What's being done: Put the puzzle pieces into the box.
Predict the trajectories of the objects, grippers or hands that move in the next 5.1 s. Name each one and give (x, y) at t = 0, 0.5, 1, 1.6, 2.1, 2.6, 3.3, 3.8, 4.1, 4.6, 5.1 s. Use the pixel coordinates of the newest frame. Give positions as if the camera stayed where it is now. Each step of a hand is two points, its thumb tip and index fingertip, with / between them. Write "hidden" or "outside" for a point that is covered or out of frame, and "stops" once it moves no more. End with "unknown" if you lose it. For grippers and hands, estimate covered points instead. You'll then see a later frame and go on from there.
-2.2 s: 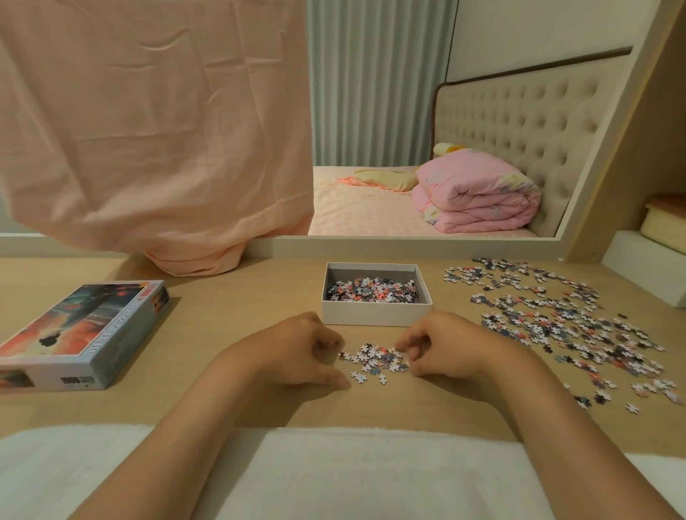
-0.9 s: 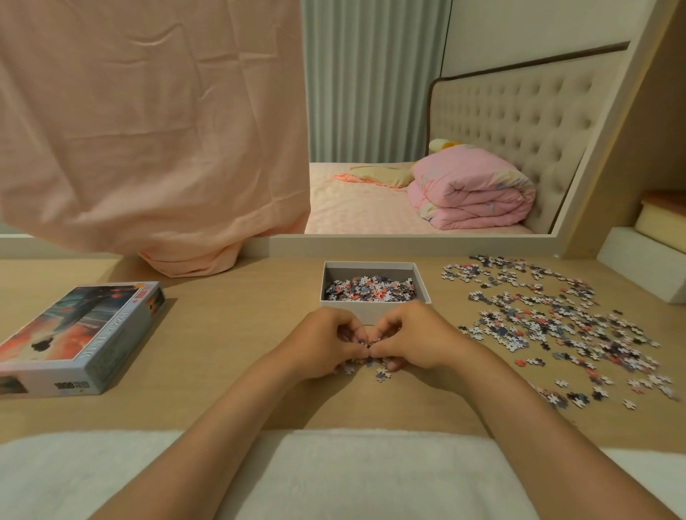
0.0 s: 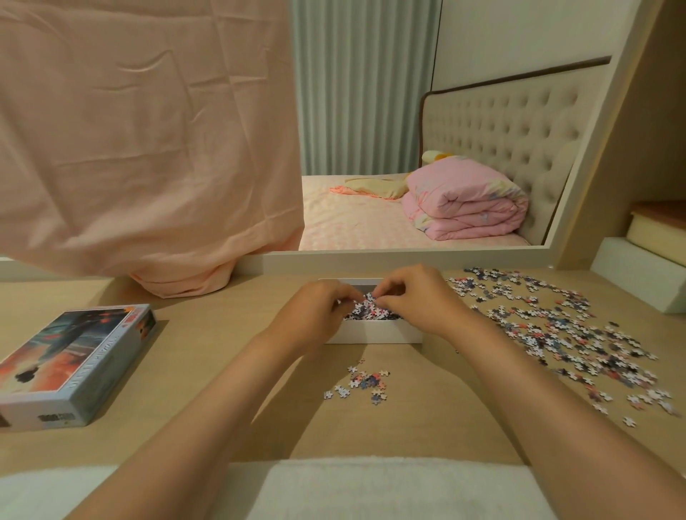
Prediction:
small bunch of jigsaw puzzle pieces: (362, 384) (366, 385) (359, 383) (355, 377) (360, 348) (366, 305) (363, 385) (363, 387) (368, 392) (369, 305) hidden
left hand: (350, 302)/(363, 299) (361, 382)/(366, 366) (349, 381)/(358, 356) (357, 385)/(359, 369) (360, 356)/(357, 346) (349, 301)/(351, 292) (353, 391)/(358, 376) (354, 389)/(365, 375) (353, 389)/(358, 383) (357, 301)/(357, 302) (364, 305)/(355, 283)
right hand: (378, 301)/(372, 299) (375, 378)/(366, 368) (364, 396)/(362, 367) (353, 391)/(357, 373) (361, 360)/(365, 354) (378, 289)/(373, 289) (373, 378)/(370, 374) (373, 392)/(370, 387) (382, 408)/(370, 399) (383, 304)/(382, 305) (379, 303)/(389, 288)

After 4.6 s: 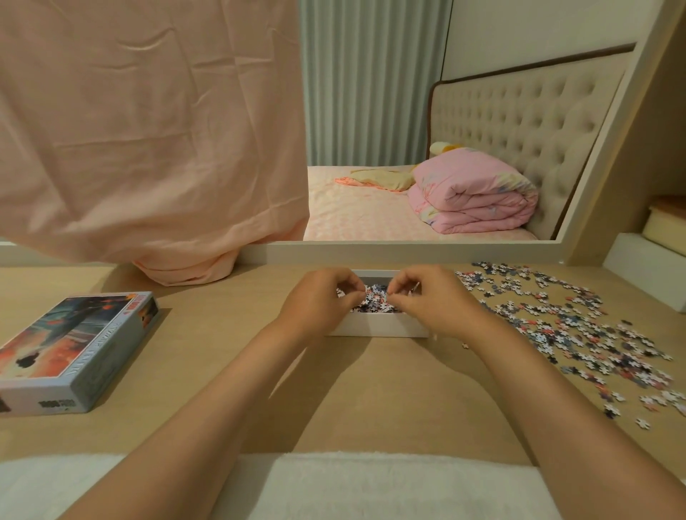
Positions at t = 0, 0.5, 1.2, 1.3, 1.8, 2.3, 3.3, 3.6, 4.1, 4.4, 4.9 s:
large bunch of jigsaw puzzle pieces: (568, 345) (568, 345) (568, 345) (573, 352) (593, 384) (575, 384) (536, 387) (481, 375) (448, 375) (438, 379) (438, 378)
left hand: (362, 293)/(362, 294) (370, 297)/(361, 274) (549, 347)/(522, 306) (564, 363)/(532, 321) (595, 459)/(552, 331) (576, 400)/(553, 349) (561, 434)/(518, 340) (506, 392)/(502, 344) (423, 332)/(420, 292) (423, 319)/(428, 288) (462, 403)/(448, 340)
right hand: (390, 296)/(389, 297) (385, 295)/(395, 280) (539, 339)/(539, 314) (554, 352)/(557, 324) (563, 351)/(528, 333) (562, 357)/(558, 329) (532, 369)/(531, 339) (475, 346)/(467, 324) (457, 330)/(455, 320) (452, 350)/(437, 332) (444, 357)/(449, 327)

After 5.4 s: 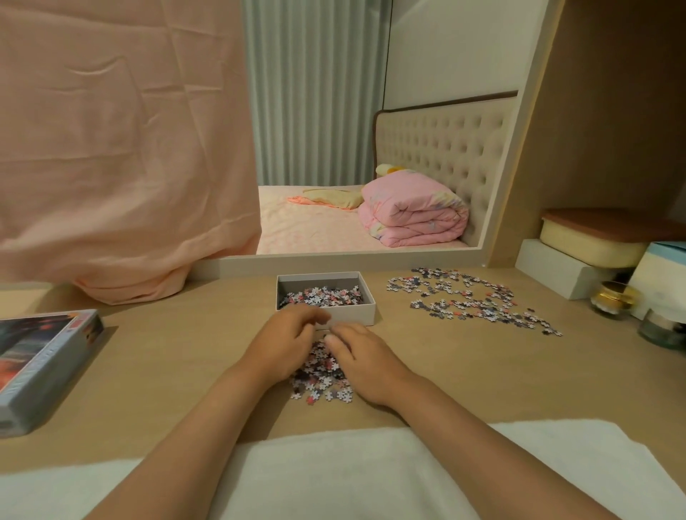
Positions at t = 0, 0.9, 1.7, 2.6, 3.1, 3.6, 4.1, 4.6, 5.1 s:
large bunch of jigsaw puzzle pieces: (322, 370) (335, 374) (332, 369) (318, 311) (317, 373) (324, 369) (325, 331) (326, 308) (340, 380)
left hand: (309, 324)/(330, 315) (323, 332)/(330, 314) (321, 359)/(326, 354) (310, 313)/(313, 299) (316, 388)/(310, 347) (316, 375)/(322, 356) (310, 342)/(317, 337) (315, 306)/(322, 303) (317, 325)/(319, 302)
right hand: (329, 336)/(326, 329) (343, 329)/(327, 320) (346, 347)/(331, 349) (334, 310)/(323, 305) (320, 380)/(305, 357) (330, 373)/(320, 351) (335, 337)/(330, 336) (336, 301)/(328, 294) (352, 306)/(335, 298)

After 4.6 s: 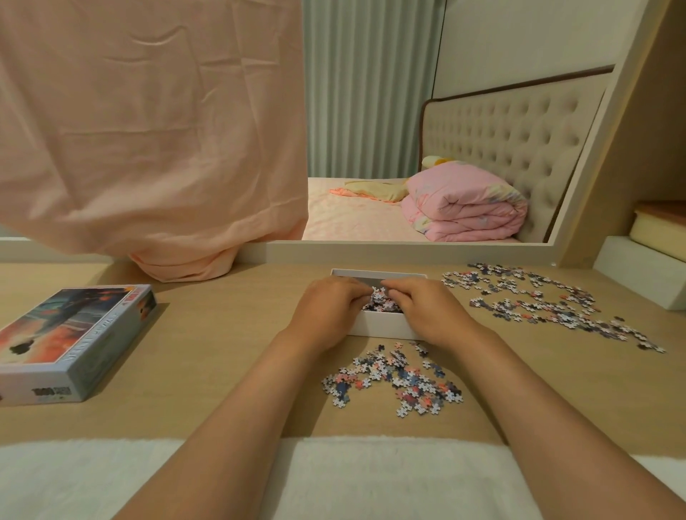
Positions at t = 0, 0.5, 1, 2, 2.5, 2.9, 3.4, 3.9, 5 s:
large bunch of jigsaw puzzle pieces: (378, 299) (392, 379) (405, 378) (378, 358) (378, 307) (386, 302) (369, 373) (366, 370) (372, 374)
left hand: (367, 295)/(374, 293) (369, 317)/(371, 292) (420, 407)/(410, 346) (373, 356)/(377, 344) (372, 320)/(375, 318) (377, 297)/(380, 295) (297, 307)/(300, 295) (354, 392)/(333, 339) (316, 349)/(333, 329)
right hand: (390, 291)/(381, 284) (409, 298)/(390, 288) (431, 413)/(413, 348) (382, 365)/(387, 365) (389, 320)/(385, 308) (404, 294)/(387, 286) (376, 317)/(359, 296) (401, 322)/(374, 320) (421, 348)/(373, 349)

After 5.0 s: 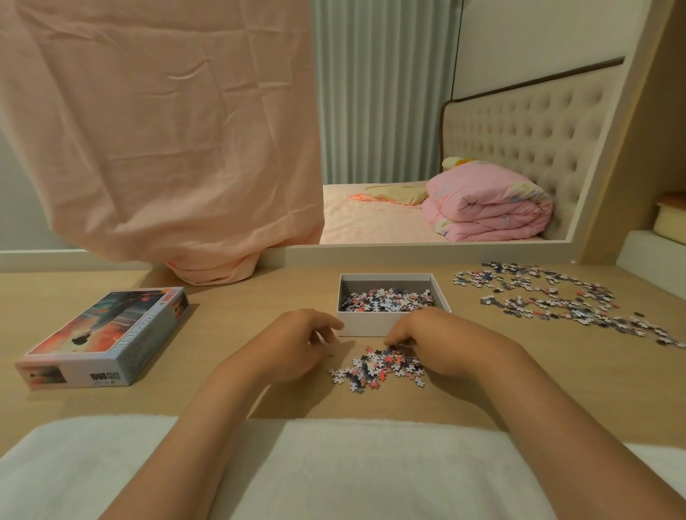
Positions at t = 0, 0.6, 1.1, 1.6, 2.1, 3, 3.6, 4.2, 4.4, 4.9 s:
large bunch of jigsaw puzzle pieces: (379, 367) (388, 367) (382, 363) (385, 352) (397, 298) (385, 367) (384, 371) (381, 371) stops
left hand: (327, 342)/(343, 325) (380, 389)/(376, 336) (384, 375)/(388, 342) (381, 350)/(385, 343) (390, 293)/(395, 290) (385, 379)/(388, 343) (367, 377)/(375, 349) (356, 370)/(364, 356) (348, 348)/(357, 336) (374, 383)/(369, 343)
right hand: (426, 341)/(380, 343) (433, 365)/(405, 348) (382, 383)/(384, 359) (394, 357)/(391, 352) (409, 293)/(399, 289) (402, 351)/(375, 353) (399, 371)/(388, 354) (405, 349)/(386, 342) (405, 388)/(390, 346) (383, 381)/(378, 338)

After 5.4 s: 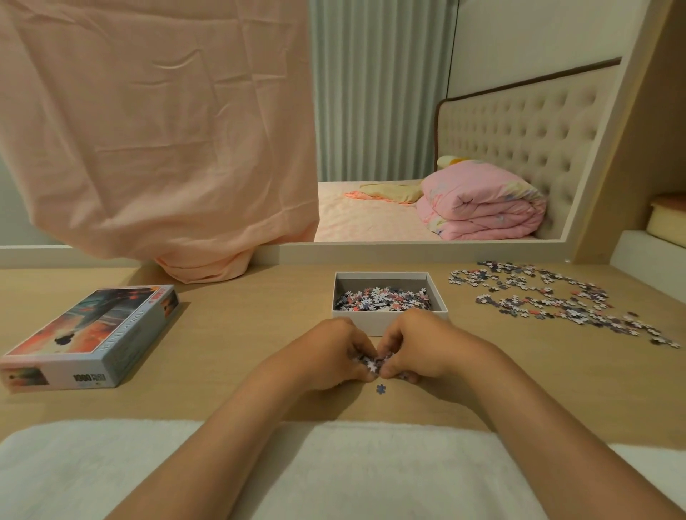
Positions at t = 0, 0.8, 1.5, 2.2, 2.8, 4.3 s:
large bunch of jigsaw puzzle pieces: (375, 365) (389, 283) (379, 363) (381, 364) (382, 366) (388, 282)
left hand: (376, 372)/(379, 351) (386, 280)/(391, 284) (371, 297)/(385, 292) (387, 385)/(386, 347) (359, 369)/(372, 350) (378, 280)/(381, 273)
right hand: (383, 376)/(380, 361) (397, 284)/(385, 281) (395, 312)/(380, 313) (404, 352)/(377, 354) (391, 381)/(378, 348) (398, 283)/(392, 278)

